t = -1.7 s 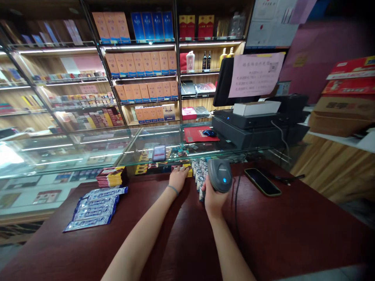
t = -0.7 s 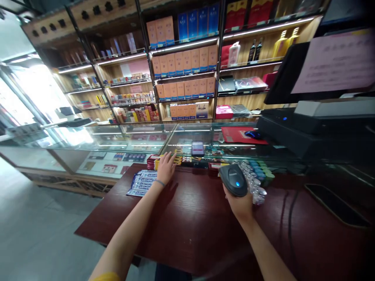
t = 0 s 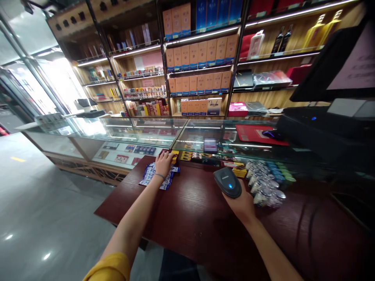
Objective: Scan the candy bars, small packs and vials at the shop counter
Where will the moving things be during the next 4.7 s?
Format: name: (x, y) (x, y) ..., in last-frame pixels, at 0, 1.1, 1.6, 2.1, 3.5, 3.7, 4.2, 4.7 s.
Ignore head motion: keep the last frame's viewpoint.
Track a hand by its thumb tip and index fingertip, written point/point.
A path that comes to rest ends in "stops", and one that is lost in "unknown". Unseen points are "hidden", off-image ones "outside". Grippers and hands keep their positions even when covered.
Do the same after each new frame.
gray handheld barcode scanner: (227, 183) hidden (220, 184) (276, 169) (286, 171) (271, 167) (245, 180) (242, 182)
red and yellow candy bar: (171, 154) (184, 163) (189, 163) (201, 162) (233, 163) stops
left hand: (172, 160)/(175, 155) (178, 164)/(182, 159) (189, 166)/(187, 162) (202, 164)/(199, 162) (223, 166)/(227, 159) (200, 159)/(203, 151) (173, 161)/(176, 152) (173, 157)/(172, 150)

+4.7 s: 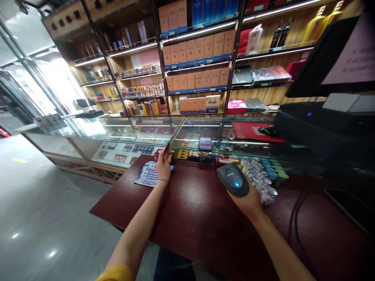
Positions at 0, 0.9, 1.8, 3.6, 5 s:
gray handheld barcode scanner: (233, 180) (212, 188) (261, 169) (239, 174) (222, 181)
red and yellow candy bar: (166, 148) (185, 163) (215, 158) (228, 160) (228, 160)
red and yellow candy bar: hidden (164, 152) (164, 152) (164, 152) (179, 159)
left hand: (167, 155)/(167, 149) (182, 164)/(185, 161) (212, 162)/(214, 157) (182, 161)/(183, 153) (173, 161)/(174, 158)
right hand: (228, 186)/(232, 177) (215, 198)/(215, 188) (256, 176)/(262, 165) (230, 181)/(232, 178) (217, 188)/(223, 178)

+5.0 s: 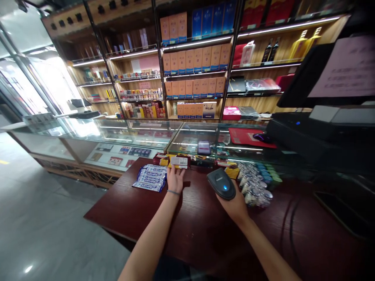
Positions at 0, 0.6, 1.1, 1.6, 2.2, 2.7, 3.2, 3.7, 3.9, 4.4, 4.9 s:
gray handheld barcode scanner: (221, 184) (207, 192) (209, 188) (232, 177) (278, 173) (283, 173) (283, 173) (248, 175) (227, 179) (205, 187) (207, 186)
red and yellow candy bar: (178, 162) (180, 166) (183, 166) (195, 171) (230, 164) stops
left hand: (172, 164)/(173, 161) (174, 169)/(175, 166) (179, 169)/(177, 167) (194, 169)/(192, 167) (233, 173)/(234, 170) (235, 176)/(236, 167) (232, 176)/(234, 166) (185, 164)/(183, 161) (167, 166)/(168, 160) (164, 166)/(168, 157) (164, 161)/(167, 157)
right hand: (216, 191)/(222, 181) (211, 202)/(211, 191) (213, 199)/(214, 188) (229, 187)/(234, 174) (265, 177)/(270, 173) (269, 177)/(273, 176) (268, 177)/(273, 177) (238, 180)/(245, 177) (223, 187)/(228, 179) (207, 195)/(207, 186) (208, 194)/(210, 185)

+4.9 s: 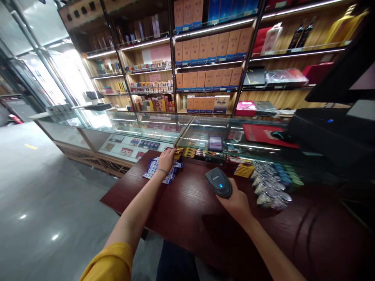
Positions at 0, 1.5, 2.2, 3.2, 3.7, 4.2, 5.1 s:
gray handheld barcode scanner: (219, 183) hidden (284, 175) (327, 181) (311, 177) (240, 174) (213, 184)
red and yellow candy bar: (175, 151) (194, 159) (238, 158) (248, 161) (244, 161) stops
left hand: (174, 155)/(178, 151) (194, 163)/(191, 159) (231, 166)/(237, 159) (242, 168)/(250, 165) (235, 167)/(239, 162) (179, 160)/(182, 153) (176, 158)/(180, 156)

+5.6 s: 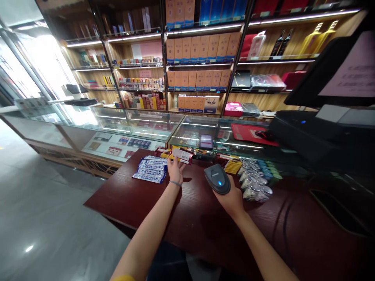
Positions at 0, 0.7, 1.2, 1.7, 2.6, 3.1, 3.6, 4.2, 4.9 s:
gray handheld barcode scanner: (217, 179) (208, 184) (222, 176) (265, 171) (297, 175) (287, 173) (233, 172) (215, 175) (222, 177)
red and yellow candy bar: (181, 155) (181, 159) (186, 158) (217, 153) (238, 158) (234, 158) stops
red and yellow candy bar: (163, 151) (163, 151) (163, 151) (163, 151) (163, 151) (163, 151) (163, 151) (166, 152) (179, 151)
left hand: (176, 156)/(175, 156) (176, 160)/(177, 158) (184, 160)/(182, 158) (215, 156)/(217, 153) (232, 166)/(239, 161) (222, 164)/(226, 156) (170, 154)/(174, 150) (167, 157)/(171, 152) (174, 151)/(173, 151)
right hand: (215, 187)/(219, 176) (210, 195)/(211, 184) (220, 186)/(223, 175) (254, 175)/(258, 168) (279, 176)/(281, 181) (270, 175)/(271, 184) (224, 179)/(227, 177) (211, 184)/(213, 176) (216, 185)/(221, 178)

